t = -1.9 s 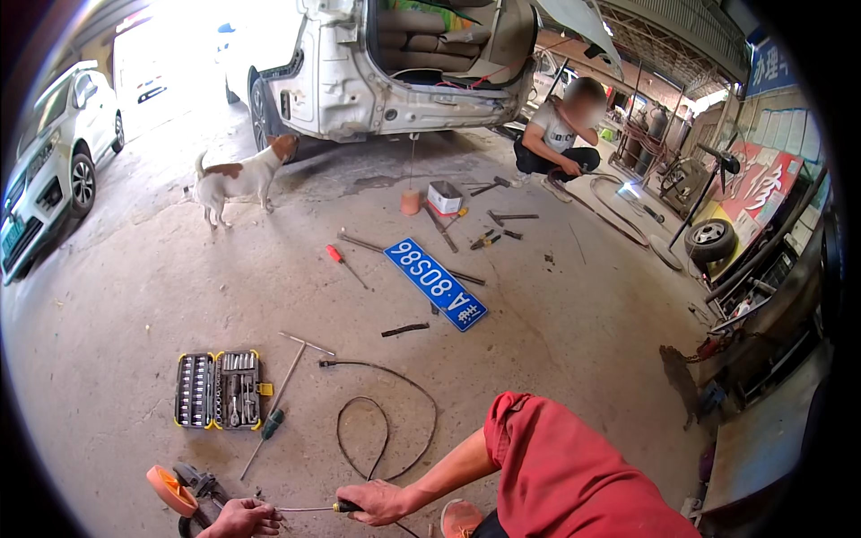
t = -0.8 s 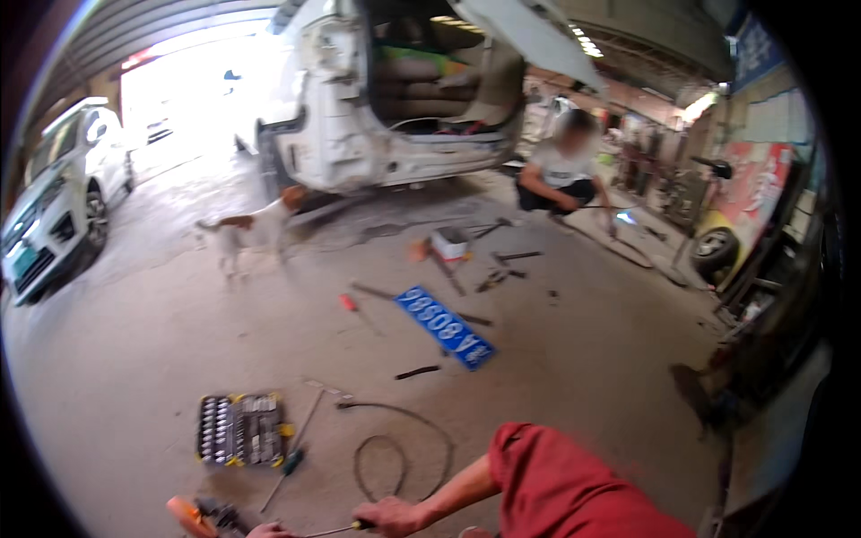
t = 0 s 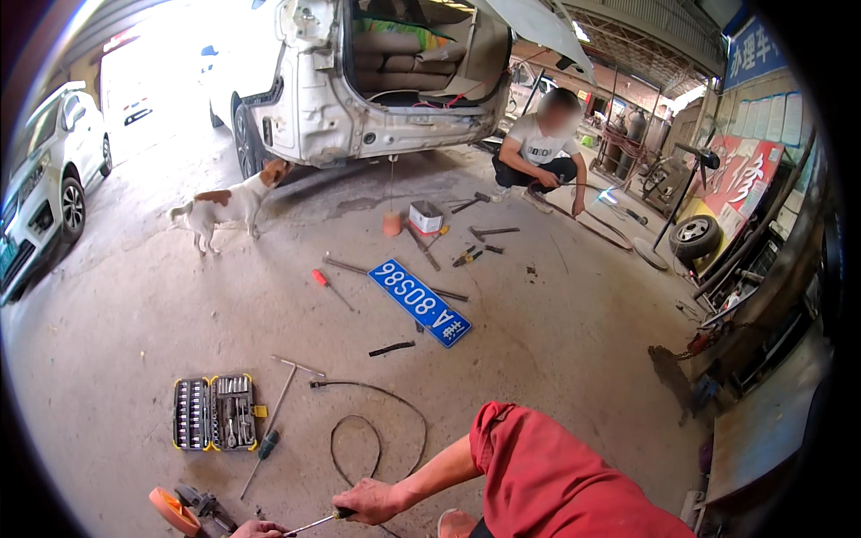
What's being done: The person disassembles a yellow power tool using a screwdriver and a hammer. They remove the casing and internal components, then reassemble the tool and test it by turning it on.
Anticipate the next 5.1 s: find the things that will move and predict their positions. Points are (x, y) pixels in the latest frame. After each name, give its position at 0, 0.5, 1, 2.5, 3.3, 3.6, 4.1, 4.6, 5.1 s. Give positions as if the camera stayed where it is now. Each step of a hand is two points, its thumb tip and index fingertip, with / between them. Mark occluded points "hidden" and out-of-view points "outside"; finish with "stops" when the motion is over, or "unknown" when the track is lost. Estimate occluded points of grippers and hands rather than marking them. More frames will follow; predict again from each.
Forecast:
long screwdriver with black and yellow handle: (332, 516) (329, 523) (327, 516) (331, 512) (328, 516) (329, 519) (320, 514) (289, 509) (292, 520)
left hand: (281, 536)/outside (281, 537)/outside (272, 528)/(279, 535) (272, 511)/(280, 525) (269, 520)/(279, 528) (273, 527)/(279, 537) (264, 527)/(260, 535) (274, 524)/(272, 516) (241, 507)/(255, 513)
right hand: (353, 517)/(346, 508) (350, 525)/(343, 515) (348, 519)/(342, 509) (347, 522)/(345, 510) (348, 521)/(344, 509) (351, 523)/(346, 513) (343, 520)/(336, 509) (304, 523)/(309, 510) (303, 531)/(316, 531)

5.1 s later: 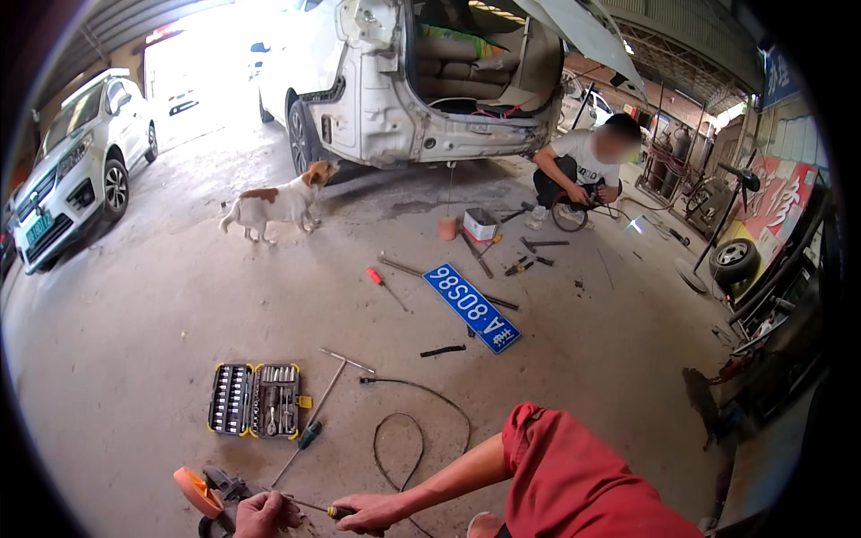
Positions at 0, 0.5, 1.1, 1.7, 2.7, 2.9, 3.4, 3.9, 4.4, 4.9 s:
long screwdriver with black and yellow handle: (326, 510) (313, 506) (306, 520) (365, 521) outside outside outside stops
left hand: (276, 493)/(288, 500) (264, 488)/(271, 493) (252, 492)/(254, 497) outside outside outside/(260, 537) outside outside outside outside
right hand: (336, 522)/(348, 523) (321, 511)/(330, 526) (305, 521)/(318, 535) (376, 533)/(392, 530) outside/(348, 536) outside/(348, 537) outside outside outside outside

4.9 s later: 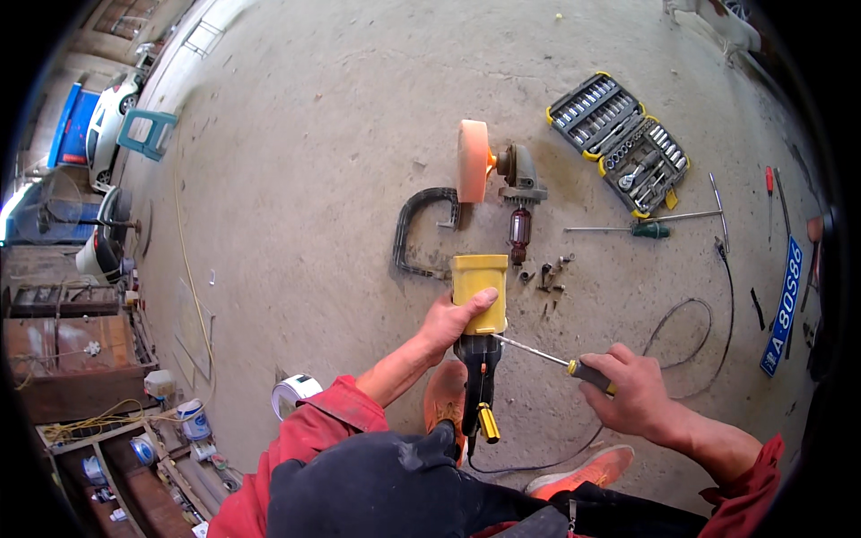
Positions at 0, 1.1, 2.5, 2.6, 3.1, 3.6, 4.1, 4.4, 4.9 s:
long screwdriver with black and yellow handle: (565, 363) (550, 386) (540, 377) (538, 378) (561, 363) (555, 362) (549, 364) (547, 366) (542, 370)
left hand: (491, 292)/(491, 293) (476, 306)/(472, 303) (490, 313)/(461, 309) (489, 316)/(458, 312) (510, 295)/(483, 284) (493, 295)/(467, 284) (484, 303)/(457, 293) stops
right hand: (589, 389)/(587, 366) (573, 401)/(568, 384) (557, 394)/(556, 397) (557, 395)/(555, 393) (579, 378)/(580, 377) (571, 377)/(563, 360) (567, 378)/(556, 370) (563, 378)/(554, 374) (562, 391)/(559, 386)

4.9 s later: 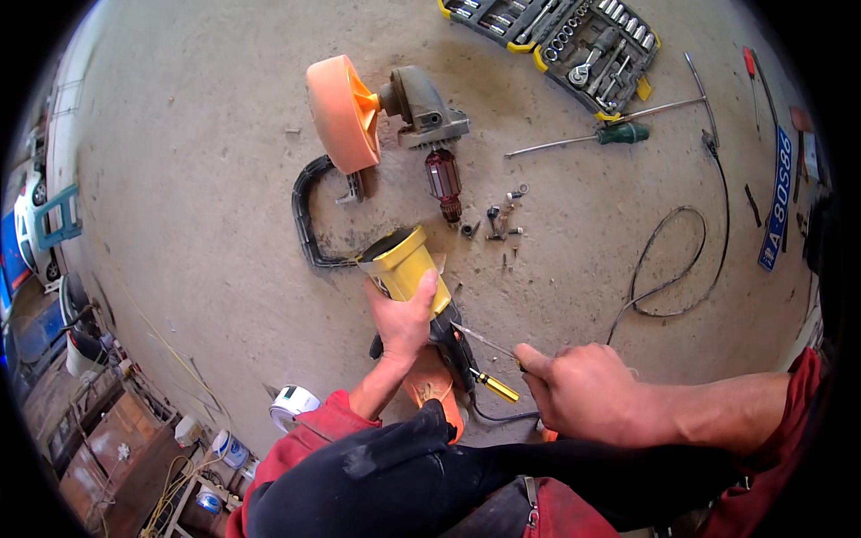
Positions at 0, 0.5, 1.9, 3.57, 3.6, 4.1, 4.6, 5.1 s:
long screwdriver with black and yellow handle: (514, 356) (514, 348) (522, 355) (519, 343) (518, 340) (510, 331) stops
left hand: (431, 275)/(397, 265) (429, 271)/(397, 259) (431, 274)/(395, 259) (431, 272)/(405, 260) (432, 271)/(406, 260) (431, 267)/(418, 253) stops
right hand: (542, 381)/(539, 369) (543, 370)/(538, 358) (552, 380)/(535, 350) (562, 368)/(534, 343) (564, 368)/(533, 343) (561, 358)/(522, 335) (555, 341)/(526, 323) (556, 346)/(531, 326)

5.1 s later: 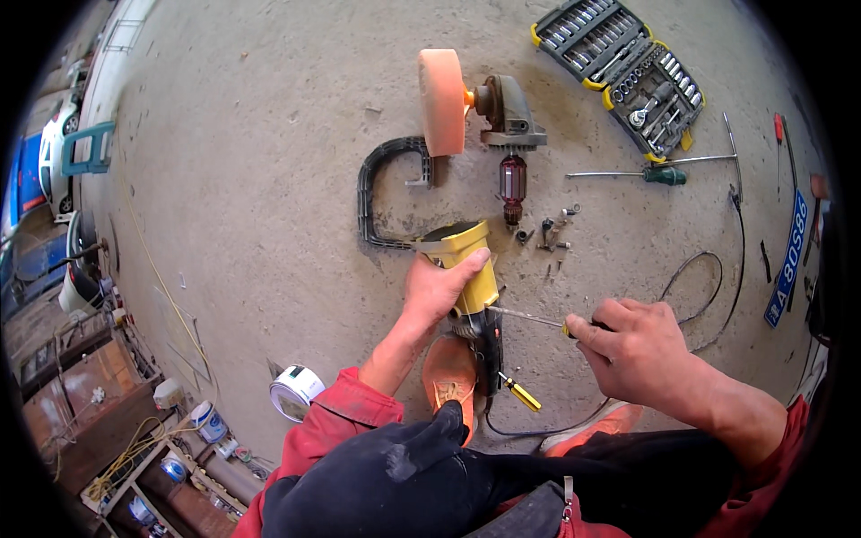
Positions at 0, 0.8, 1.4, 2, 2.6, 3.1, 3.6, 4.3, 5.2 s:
long screwdriver with black and yellow handle: (560, 324) (547, 316) (553, 333) (558, 326) (559, 334) (579, 352) (578, 351) (576, 349) (569, 357)
yellow polisher body with black grip and cord: (471, 288) (473, 286) (486, 296) (484, 294) (470, 283) (485, 291) (500, 283) (503, 287) (508, 286)
left hand: (484, 255)/(473, 246) (488, 253)/(459, 242) (480, 296)/(482, 268) (479, 292)/(481, 266) (490, 257)/(475, 239) (499, 246)/(470, 237) (515, 232)/(458, 208) (521, 235)/(457, 213) (526, 232)/(457, 213)
right hand: (595, 347)/(577, 324) (605, 349)/(563, 322) (603, 377)/(562, 341) (594, 347)/(567, 321) (587, 361)/(570, 330) (610, 380)/(592, 345) (603, 381)/(586, 353) (603, 377)/(586, 350) (592, 382)/(582, 354)

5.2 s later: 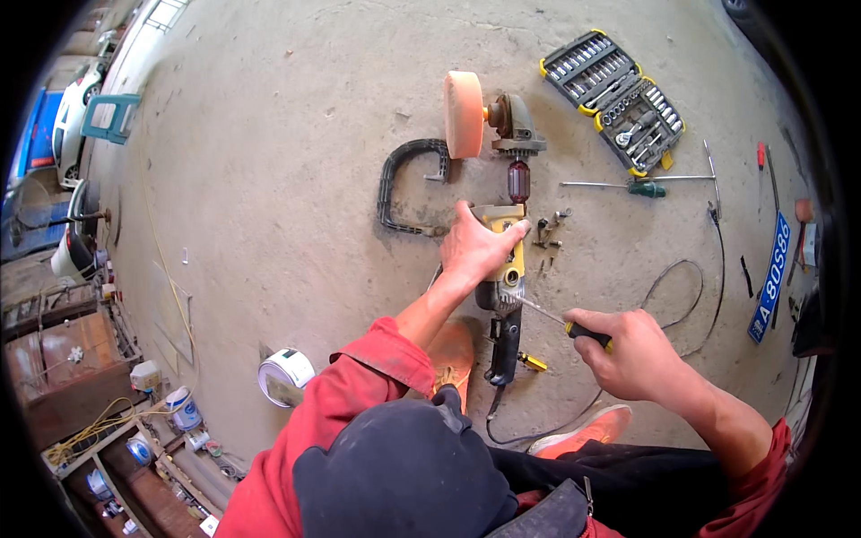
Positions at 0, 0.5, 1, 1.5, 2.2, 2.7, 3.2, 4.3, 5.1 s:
long screwdriver with black and yellow handle: (564, 323) (563, 324) (568, 326) (572, 319) (575, 307) (579, 287) (535, 246) hidden (382, 161)
left hand: (525, 227)/(465, 212) (524, 225)/(465, 213) (530, 217)/(477, 213) (536, 220)/(483, 215) (532, 216)/(479, 211) (536, 222)/(483, 211) (528, 224)/(480, 213) (472, 266)/(457, 237) (461, 202)/(465, 200)
right hand: (586, 344)/(574, 323) (584, 346)/(577, 319) (592, 350)/(580, 322) (594, 335)/(583, 316) (605, 331)/(586, 308) (616, 297)/(598, 291) (571, 228)/(561, 232) (504, 224)/(491, 214) (675, 408)/(680, 402)

